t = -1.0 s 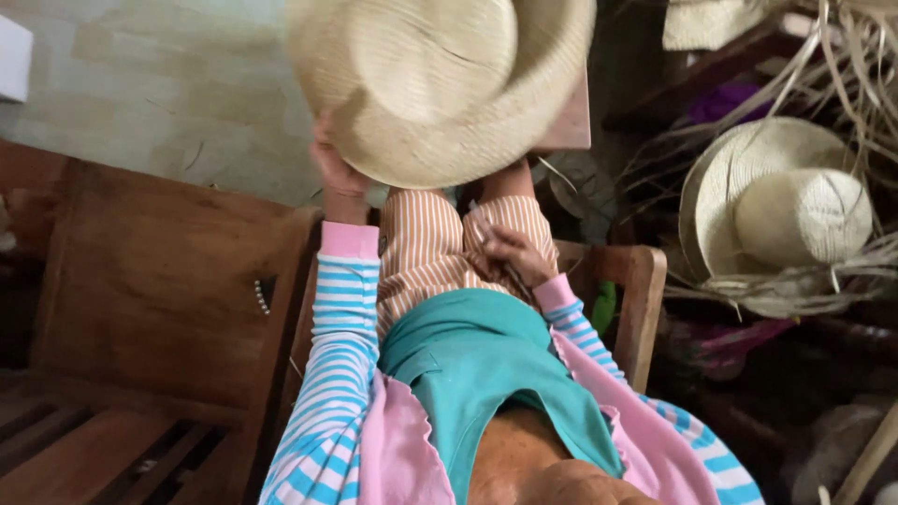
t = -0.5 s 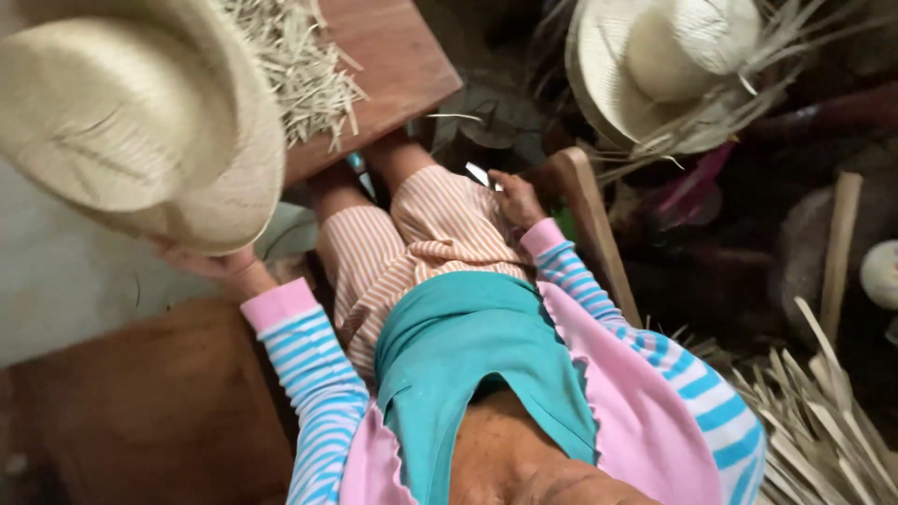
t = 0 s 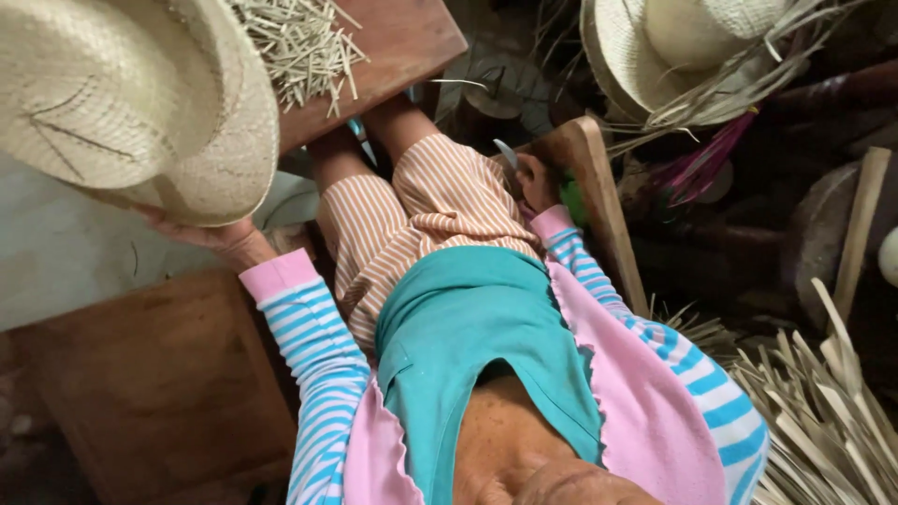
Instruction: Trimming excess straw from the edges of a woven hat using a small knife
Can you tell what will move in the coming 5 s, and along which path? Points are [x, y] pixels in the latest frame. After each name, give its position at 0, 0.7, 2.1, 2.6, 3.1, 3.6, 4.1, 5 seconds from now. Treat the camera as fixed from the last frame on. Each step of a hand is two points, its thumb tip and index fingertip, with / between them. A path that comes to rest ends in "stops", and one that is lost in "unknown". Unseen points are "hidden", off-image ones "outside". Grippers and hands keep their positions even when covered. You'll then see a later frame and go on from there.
small woven straw hat: [129, 91] [135, 95] [418, 166] stops
wide-brimmed woven straw hat: [688, 42] [688, 42] outside [246, 80] [85, 145] [54, 148] [31, 152] [79, 145]
pile of straw trimmings: [295, 49] [295, 49] [295, 49] [282, 40] [271, 32] outside outside outside
left hand: [137, 217]/[117, 184] [140, 210]/[137, 171] [332, 183]/[336, 180] [165, 190]/[181, 153] [110, 254]/[100, 224] [95, 253]/[92, 224] [95, 264]/[90, 229] [125, 253]/[106, 227]
right hand: [519, 173]/[516, 157] [578, 82]/[606, 9] [614, 0]/outside [360, 16]/outside [321, 46]/[269, 14] [300, 94]/[259, 89] [265, 76]/[222, 61] outside

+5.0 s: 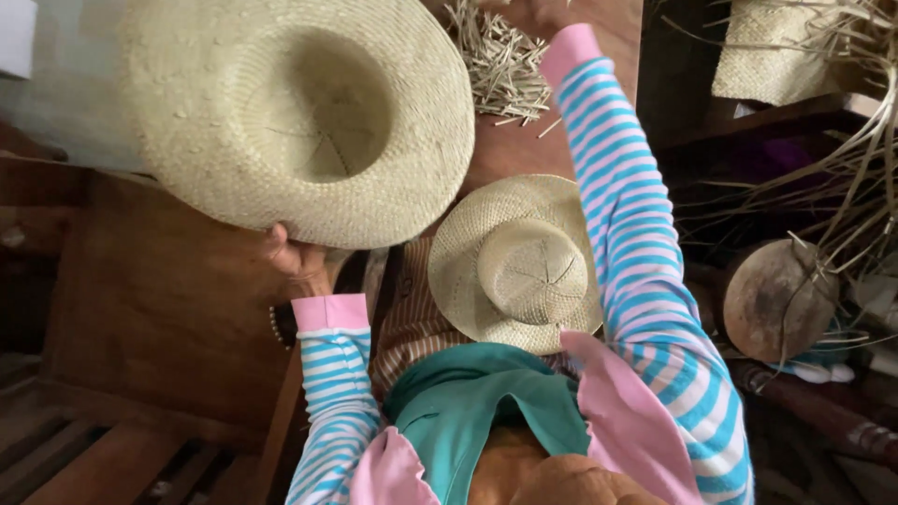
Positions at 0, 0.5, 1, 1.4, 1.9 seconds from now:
wide-brimmed woven straw hat: [300, 112] [335, 123] [334, 127] [334, 131] [344, 132]
pile of straw trimmings: [501, 65] [503, 65] [505, 65] [511, 56] [518, 56]
left hand: [281, 226]/[273, 188] [302, 235]/[286, 197] [300, 231]/[287, 191] stops

